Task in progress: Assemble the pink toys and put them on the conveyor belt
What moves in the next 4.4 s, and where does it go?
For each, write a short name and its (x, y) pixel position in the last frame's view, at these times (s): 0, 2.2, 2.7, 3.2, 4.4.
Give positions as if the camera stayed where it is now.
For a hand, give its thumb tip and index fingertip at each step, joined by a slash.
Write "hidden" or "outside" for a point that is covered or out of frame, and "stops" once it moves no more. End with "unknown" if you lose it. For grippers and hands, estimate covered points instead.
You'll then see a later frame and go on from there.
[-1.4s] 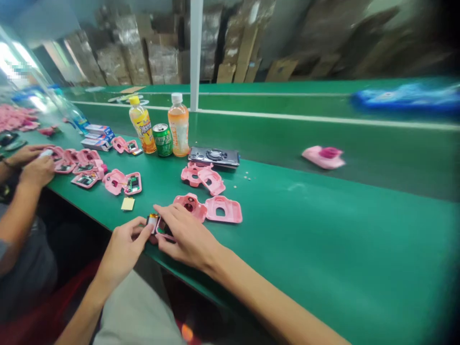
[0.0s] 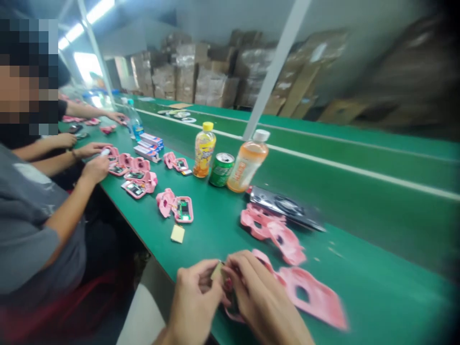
pink toy camera: (241, 287) (228, 274) (232, 292) (237, 291) (241, 313)
pink toy camera: hidden (435, 241) outside stops
right hand: (232, 266)/(225, 273) (445, 237)/outside (254, 324)/(244, 312) (260, 332)/(246, 322) (258, 317)/(240, 294)

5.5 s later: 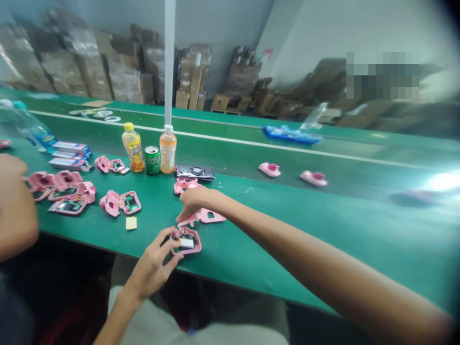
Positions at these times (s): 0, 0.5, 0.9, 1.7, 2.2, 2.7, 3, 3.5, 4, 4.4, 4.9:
pink toy camera: (187, 238) (179, 224) (170, 213) (187, 215) (226, 182) (239, 166) stops
yellow adhesive backing paper: (131, 223) (131, 223) (131, 223) (131, 223) (131, 223) (131, 230) (132, 243) (139, 239) (141, 237) stops
left hand: (177, 252)/(181, 245) (160, 218)/(163, 206) (157, 210)/(164, 203) (175, 207)/(171, 204) (139, 225)/(127, 219) (132, 228)/(134, 224) (134, 243)/(139, 230) (144, 238)/(141, 235) (147, 232)/(147, 230) (146, 230)/(144, 224) (147, 230)/(144, 227)
right hand: (165, 218)/(182, 215) (180, 217)/(167, 216) (176, 205)/(182, 209) (191, 219)/(197, 212) (228, 187)/(234, 188) (212, 178)/(213, 179) (137, 245)/(134, 248) (142, 230)/(142, 234) (147, 228)/(146, 233) (152, 227)/(148, 232) (153, 229)/(148, 233)

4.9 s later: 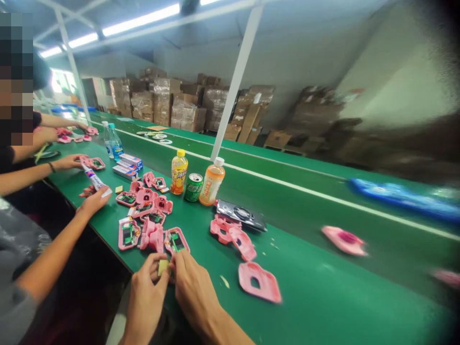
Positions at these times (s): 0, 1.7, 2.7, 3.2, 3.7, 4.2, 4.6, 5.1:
pink toy camera: (171, 241) (168, 245) (163, 247) (167, 244) (172, 252) (172, 263) stops
yellow adhesive backing paper: (163, 267) (244, 314) hidden hidden hidden hidden hidden hidden
left hand: (172, 264)/(169, 259) (171, 273)/(172, 249) (166, 267)/(176, 248) (170, 271)/(179, 249) (173, 271)/(164, 248) (175, 285)/(167, 260) (175, 280)/(169, 257) (176, 279)/(170, 261)
right hand: (177, 265)/(171, 268) (226, 295)/(224, 305) unknown

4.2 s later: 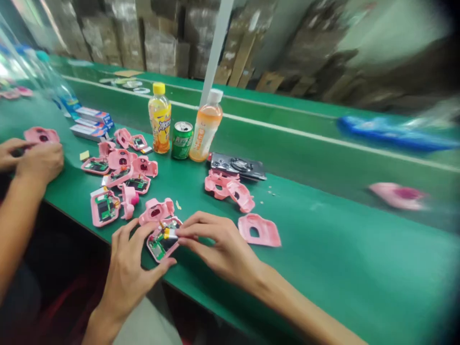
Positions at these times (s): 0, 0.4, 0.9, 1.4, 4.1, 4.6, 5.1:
pink toy camera: (162, 233) (155, 214) (158, 217) (159, 212) (162, 251) (135, 218) (142, 231)
right hand: (178, 240)/(170, 238) (178, 243)/(169, 241) (180, 240)/(169, 236) (175, 238)/(167, 232) (177, 220)/(171, 216) (169, 230)/(167, 218) (179, 229)/(181, 217)

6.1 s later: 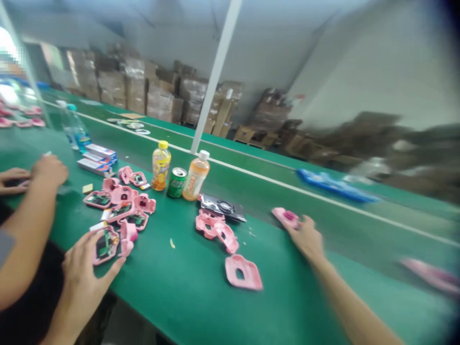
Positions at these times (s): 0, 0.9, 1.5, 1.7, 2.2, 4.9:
pink toy camera: (286, 218) (311, 235) stops
pink toy camera: (111, 243) (208, 315) (210, 296) (208, 315) (210, 323) (195, 299)
left hand: (119, 254)/(102, 231) (176, 307)/(181, 292) (175, 291)/(173, 281) (184, 290)/(185, 276) (189, 291)/(191, 269) (187, 299)/(189, 256)
right hand: (284, 205)/(293, 209) (200, 307)/(197, 277) (190, 306)/(185, 306) (187, 311)/(184, 300) (193, 282)/(188, 284) unknown

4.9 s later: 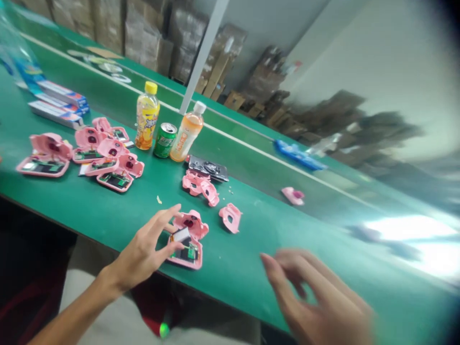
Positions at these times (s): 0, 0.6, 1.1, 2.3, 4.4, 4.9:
pink toy camera: (186, 241) (188, 235) (189, 241) (189, 240) (177, 218) (163, 204)
left hand: (176, 242)/(180, 208) (181, 258)/(188, 222) (171, 249)/(180, 241) (173, 246)/(185, 239) unknown

